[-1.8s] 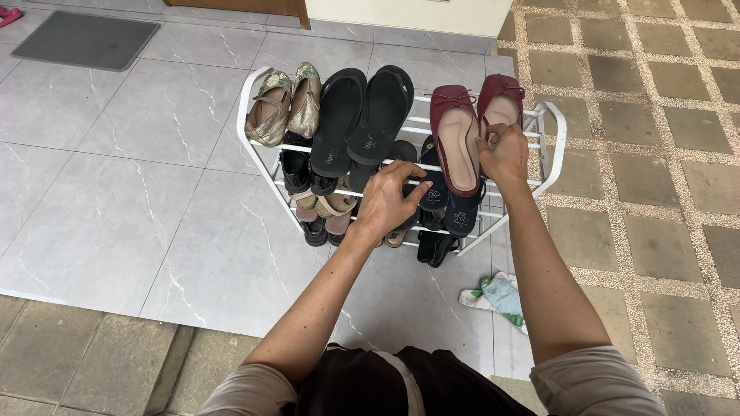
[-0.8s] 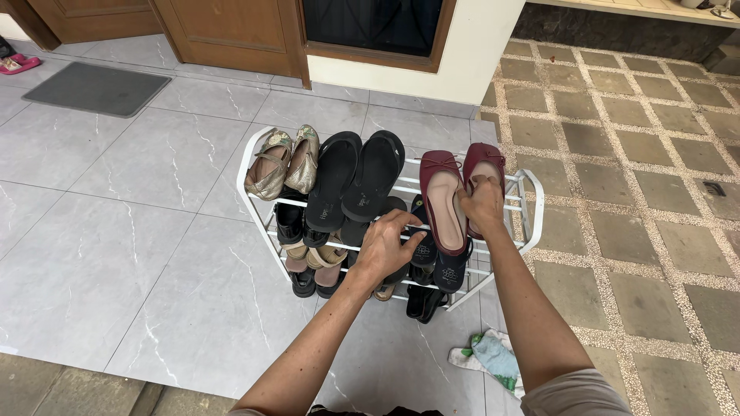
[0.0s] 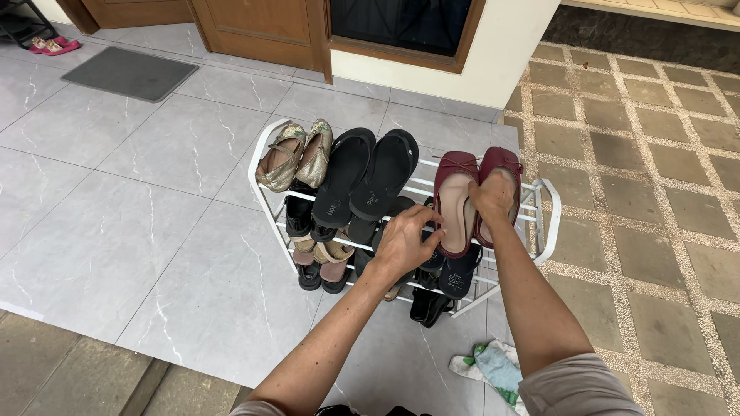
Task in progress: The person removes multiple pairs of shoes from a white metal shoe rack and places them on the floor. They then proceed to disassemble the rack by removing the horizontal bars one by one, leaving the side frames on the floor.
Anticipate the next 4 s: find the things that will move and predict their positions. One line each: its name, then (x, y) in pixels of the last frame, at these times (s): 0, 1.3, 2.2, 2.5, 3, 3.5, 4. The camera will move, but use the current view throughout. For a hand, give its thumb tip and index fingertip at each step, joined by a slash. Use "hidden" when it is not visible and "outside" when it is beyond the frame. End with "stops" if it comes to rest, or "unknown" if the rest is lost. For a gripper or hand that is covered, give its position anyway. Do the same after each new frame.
pair of red ballet flats: (476, 199) (405, 242) (404, 352) (428, 369) (458, 378) (460, 373) (463, 369)
white, blue and green cloth: (493, 370) (493, 370) (493, 370) (493, 370) (493, 370) (493, 370) (544, 340)
left hand: (441, 233)/(440, 222) (379, 266)/(385, 241) (405, 345)/(402, 348) (435, 368)/(425, 369) (452, 382)/(440, 381) (453, 379)/(439, 384) (459, 377)/(446, 379)
right hand: (470, 185)/(490, 182) (404, 243)/(420, 241) (405, 348)/(421, 349) (424, 376)/(438, 375) (446, 395)/(459, 384) (507, 388)/(498, 375) (512, 379)/(516, 375)

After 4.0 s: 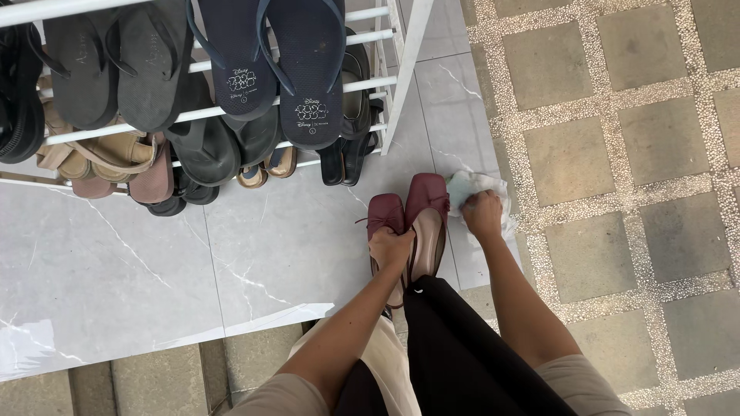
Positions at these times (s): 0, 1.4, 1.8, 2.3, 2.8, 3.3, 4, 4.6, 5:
pair of red ballet flats: (408, 231) (437, 176) (378, 183) stops
white, blue and green cloth: (476, 194) (442, 97) (418, 113) stops
pair of navy flip-flops: (275, 55) (275, 55) (275, 55) (275, 55) (309, 17) (305, 23) (366, 198) (438, 208) (435, 174)
left hand: (410, 233)/(398, 240) (454, 164)/(433, 156) (364, 156)/(361, 153) (284, 132)/(248, 89) (307, 116)/(278, 65) (297, 88)/(274, 52) (330, 190)/(320, 178) (411, 232)/(399, 197) (413, 221)/(404, 193)
right hand: (469, 206)/(472, 202) (439, 112)/(443, 87) (417, 116)/(423, 120) (312, 78)/(328, 65) (319, 51)/(344, 46) (332, 31)/(342, 35) (377, 196)/(389, 199) (442, 211)/(451, 211) (440, 186)/(447, 187)

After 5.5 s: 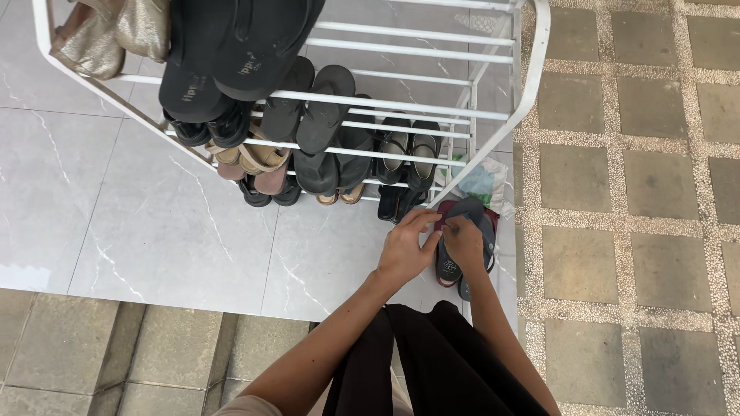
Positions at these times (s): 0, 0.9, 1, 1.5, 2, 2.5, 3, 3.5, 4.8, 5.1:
pair of large black flip-flops: (237, 49) (280, 47) (287, 47) (300, 53) (303, 55) (305, 44) (342, 84) (392, 168) (507, 279) (504, 271)
pair of gold glitter flats: (110, 32) (174, 26) (192, 28) (209, 35) (208, 38) (209, 50) (228, 50) (227, 41) (445, 262) (435, 283)
left hand: (438, 235)/(439, 218) (198, 42)/(194, 34) (201, 44)/(196, 40) (231, 40)/(211, 35) (217, 48)/(216, 38) (217, 54)/(217, 44) (247, 55)/(227, 34) (251, 55)/(229, 39) (435, 262)/(430, 255) (430, 293)/(425, 285)
right hand: (445, 226)/(448, 221) (303, 45)/(326, 33) (305, 42)/(329, 30) (308, 40)/(331, 22) (318, 26)/(329, 15) (332, 3)/outside (391, 24)/(405, 8) (436, 111)/(449, 102) (508, 268)/(526, 264) (501, 261)/(518, 254)

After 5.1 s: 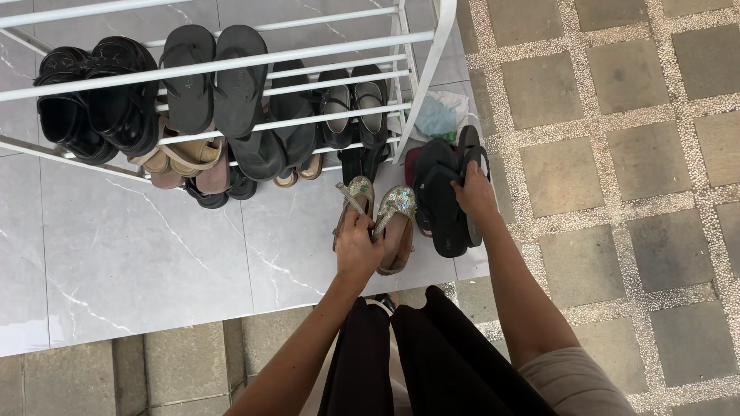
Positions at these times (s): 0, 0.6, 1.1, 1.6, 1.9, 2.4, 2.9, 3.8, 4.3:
pair of large black flip-flops: (450, 194) (443, 187) (439, 180) stops
pair of gold glitter flats: (376, 223) (383, 219) (406, 206) (400, 213) (381, 219) (379, 227) (342, 234) stops
pair of black Mary Jane shoes: (353, 107) (353, 107) (353, 107) (353, 107) (353, 107) (353, 107) (353, 107) (363, 91) (370, 150)
left hand: (379, 234)/(372, 227) (387, 235)/(379, 228) (417, 221)/(408, 216) (417, 246)/(406, 221) (401, 261)/(385, 227) (385, 257)/(369, 221) (361, 200)/(351, 172) (344, 185)/(336, 160) (354, 197)/(349, 175)
right hand: (453, 185)/(468, 174) (441, 200)/(450, 181) (419, 215)/(421, 207) (420, 209)/(410, 219) (402, 206)/(391, 224) (390, 208)/(390, 222) (369, 130)/(383, 119) (378, 110)/(391, 98) (389, 174)/(395, 174)

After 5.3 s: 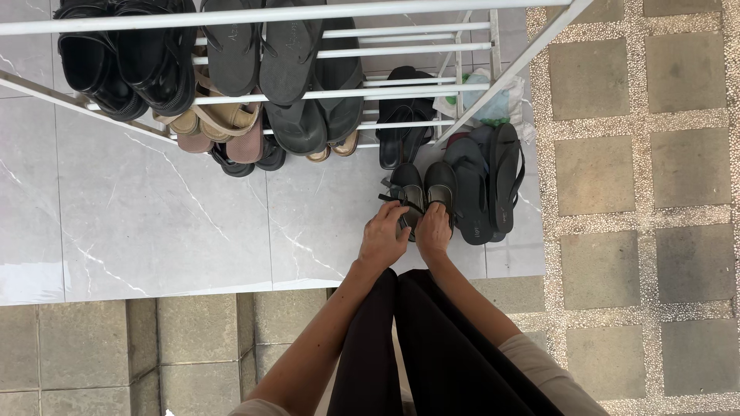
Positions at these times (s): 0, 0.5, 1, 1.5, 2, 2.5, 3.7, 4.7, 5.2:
pair of black Mary Jane shoes: (422, 199) (428, 207) (401, 209) stops
pair of grey flip-flops: (261, 49) (261, 49) (261, 49) (257, 14) (262, 4) (397, 164) (474, 182) (462, 172) (462, 172)
pair of glossy black loafers: (125, 58) (125, 58) (125, 58) (125, 58) (125, 58) (125, 58) (125, 58) (144, 44) (158, 42)
left hand: (408, 230)/(405, 209) (406, 231)/(403, 208) (345, 172)/(342, 157) (291, 140)/(284, 121) (280, 134)/(273, 115) (352, 169)/(350, 154) (400, 193)/(397, 176) (222, 106)/(176, 59) (216, 102)/(194, 69)
right hand: (422, 217)/(432, 214) (430, 227)/(439, 222) (395, 162)/(404, 163) (282, 44)/(307, 32) (307, 21)/(317, 16) (416, 170)/(426, 171) (455, 182)/(472, 171) (278, 121)/(277, 107) (278, 120)/(278, 105)

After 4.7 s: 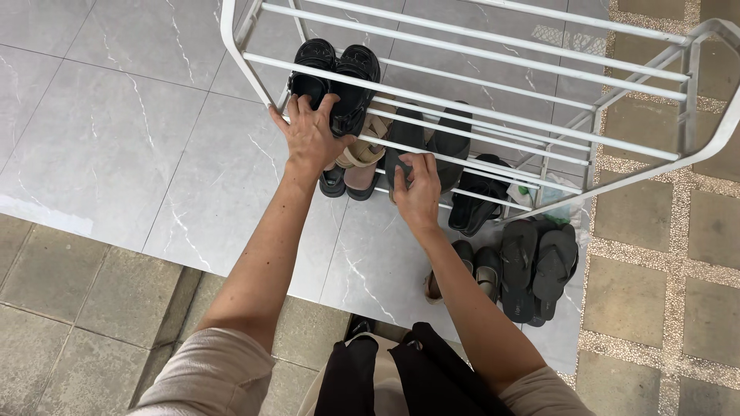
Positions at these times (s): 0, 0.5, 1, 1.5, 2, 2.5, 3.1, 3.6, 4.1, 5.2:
pair of glossy black loafers: (332, 89) (335, 87) (356, 95) (372, 139) (457, 230) (522, 265) (516, 260) (536, 266) stops
pair of thick dark thong sandals: (428, 144) (428, 144) (428, 144) (428, 144) (428, 144) (428, 144) (428, 144) (428, 144) (429, 135) (518, 253)
left hand: (353, 144)/(334, 100) (345, 138)/(339, 109) (365, 154)/(357, 132) (382, 193)/(368, 169) (460, 286)/(459, 263) (498, 305)/(509, 302) (497, 316)/(511, 299) (419, 224)/(420, 207) (395, 218)/(394, 203) (434, 245)/(439, 233)
right hand: (397, 170)/(403, 159) (398, 169)/(403, 158) (405, 170)/(410, 165) (421, 171)/(414, 162) (470, 238)/(491, 233) (546, 293)/(557, 283) (534, 286)/(553, 270) (427, 207)/(448, 184) (393, 168)/(416, 133) (462, 274)/(484, 269)

